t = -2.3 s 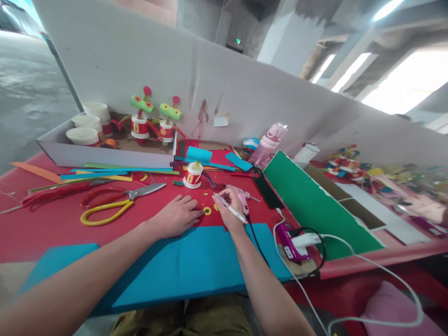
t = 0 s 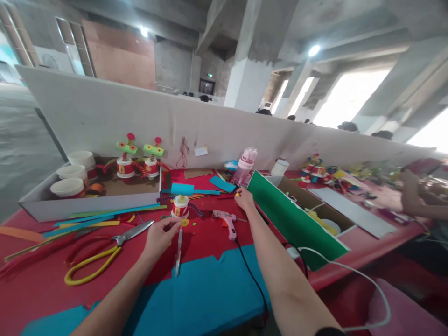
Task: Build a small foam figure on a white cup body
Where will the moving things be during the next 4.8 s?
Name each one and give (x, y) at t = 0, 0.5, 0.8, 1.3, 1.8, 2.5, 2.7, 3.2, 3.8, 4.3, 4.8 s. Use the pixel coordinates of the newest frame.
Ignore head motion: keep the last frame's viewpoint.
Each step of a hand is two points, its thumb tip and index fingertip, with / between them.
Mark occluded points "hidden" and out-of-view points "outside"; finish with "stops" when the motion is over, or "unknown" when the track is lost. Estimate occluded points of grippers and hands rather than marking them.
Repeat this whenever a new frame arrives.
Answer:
pink hot glue gun: (227, 220) (227, 220) (227, 220) (227, 220) (227, 220) (227, 219) (236, 216) (223, 226) (220, 231) stops
yellow foam eye with dark centre: (185, 222) (188, 224) (185, 220) (195, 227) (194, 234) (187, 229) (186, 225) (189, 232) stops
left hand: (181, 223)/(182, 222) (185, 225)/(185, 223) (181, 222)/(181, 222) (189, 237)/(196, 235) (191, 236)/(191, 236) (181, 232)/(187, 232) (178, 230)/(185, 229) (182, 233)/(187, 234) stops
right hand: (236, 196)/(236, 192) (246, 216)/(246, 223) (219, 226)/(218, 228) (195, 226)/(196, 231) (190, 239)/(192, 239) (230, 230)/(234, 229) (238, 226)/(240, 223) (221, 240)/(223, 234) (219, 241)/(218, 241) (219, 243)/(219, 248) (220, 242)/(221, 251)

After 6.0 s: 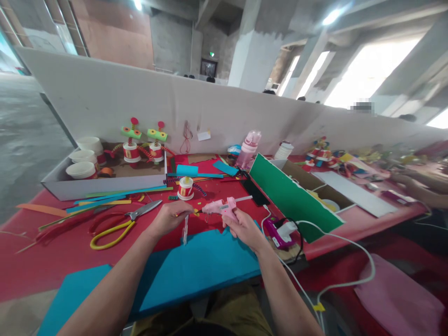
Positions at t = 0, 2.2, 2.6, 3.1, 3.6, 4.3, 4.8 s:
pink hot glue gun: (222, 207) (235, 204) stops
yellow foam eye with dark centre: (195, 211) (190, 165) (192, 169) stops
left hand: (190, 212)/(194, 213) (191, 166)/(185, 169) (195, 168)/(189, 171) (193, 168)/(188, 171) (192, 169)/(188, 171) (190, 170)/(188, 172) (159, 170)/(157, 169)
right hand: (222, 215)/(225, 223) (195, 169)/(192, 172) (195, 169)/(193, 174) (195, 169)/(193, 175) (195, 169)/(193, 174) (192, 169)/(193, 175) (200, 170)/(199, 171)

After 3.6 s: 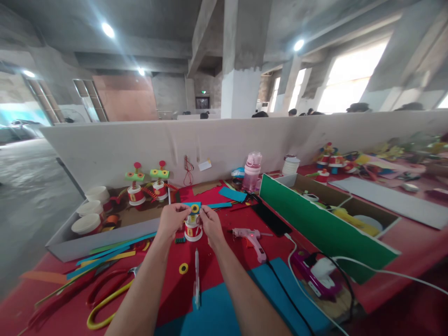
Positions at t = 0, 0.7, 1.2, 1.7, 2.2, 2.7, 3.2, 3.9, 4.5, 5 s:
white pen: (197, 278) (197, 278) (197, 278) (197, 278) (197, 278) (197, 278) (187, 262) (174, 274) stops
pink hot glue gun: (251, 238) (251, 238) (251, 238) (251, 238) (251, 238) (251, 238) (251, 238) (251, 238) (256, 235) (235, 255)
yellow foam eye with dark centre: (183, 268) (183, 268) (183, 268) (181, 270) (183, 259) (215, 268) (205, 270) stops
left hand: (195, 208)/(192, 210) (193, 210)/(192, 211) (160, 215)/(160, 214) (181, 273)/(185, 269) (174, 265)/(182, 266) (189, 275)/(204, 270) (181, 262)/(187, 263) (189, 277)/(201, 270) stops
right hand: (198, 208)/(197, 213) (195, 209)/(197, 214) (204, 208)/(203, 208) (206, 243)/(202, 259) (195, 251)/(195, 265) (210, 263)/(210, 261) (204, 279)/(196, 276) (257, 248)/(260, 250) (260, 251)/(262, 246) (233, 275)/(233, 265)

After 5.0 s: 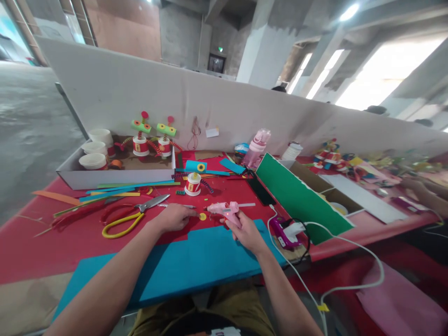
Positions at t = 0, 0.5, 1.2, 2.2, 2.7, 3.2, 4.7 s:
pink hot glue gun: (226, 211) (223, 214) (221, 214) (221, 213) (222, 213) (230, 209) (242, 206)
right hand: (227, 219)/(226, 215) (223, 222)/(221, 214) (222, 222)/(220, 211) (223, 221)/(220, 209) (223, 221)/(221, 209) (229, 217)/(230, 214) (207, 215)/(209, 217)

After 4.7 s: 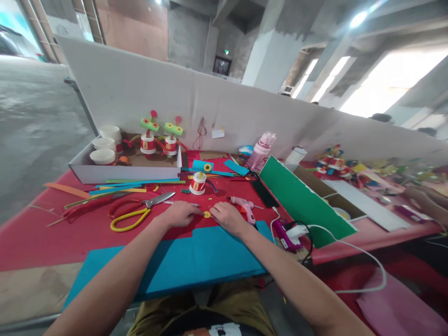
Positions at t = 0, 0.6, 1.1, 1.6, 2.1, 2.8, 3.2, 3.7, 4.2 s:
yellow foam eye with dark centre: (207, 214) (205, 189) (202, 174) (195, 159) (196, 163) (199, 164) stops
left hand: (190, 215)/(203, 214) (196, 186)/(198, 186) (203, 173)/(200, 176) (196, 159)/(192, 162) (195, 161)/(191, 165) (199, 163)/(194, 166) (199, 163)/(194, 166) (197, 162)/(192, 164) (204, 164)/(198, 168)
right hand: (211, 214)/(213, 215) (209, 191)/(209, 193) (204, 176)/(204, 179) (212, 163)/(211, 168) (207, 159)/(205, 170) (203, 164)/(204, 170) (200, 167)/(202, 168) (201, 167)/(205, 172) (201, 167)/(204, 172)

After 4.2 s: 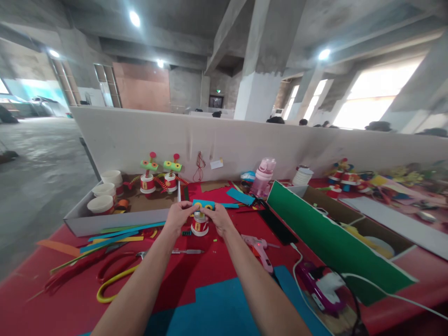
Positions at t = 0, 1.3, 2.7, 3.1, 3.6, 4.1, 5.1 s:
left hand: (202, 205)/(197, 208) (203, 209)/(198, 210) (198, 205)/(195, 209) (194, 200)/(191, 205) (201, 208)/(197, 211) (170, 208)/(165, 223) (177, 233)/(177, 238)
right hand: (199, 208)/(204, 212) (209, 205)/(209, 210) (205, 203)/(203, 209) (206, 203)/(205, 209) (217, 199)/(212, 205) (237, 222)/(232, 232) (214, 209)/(213, 206)

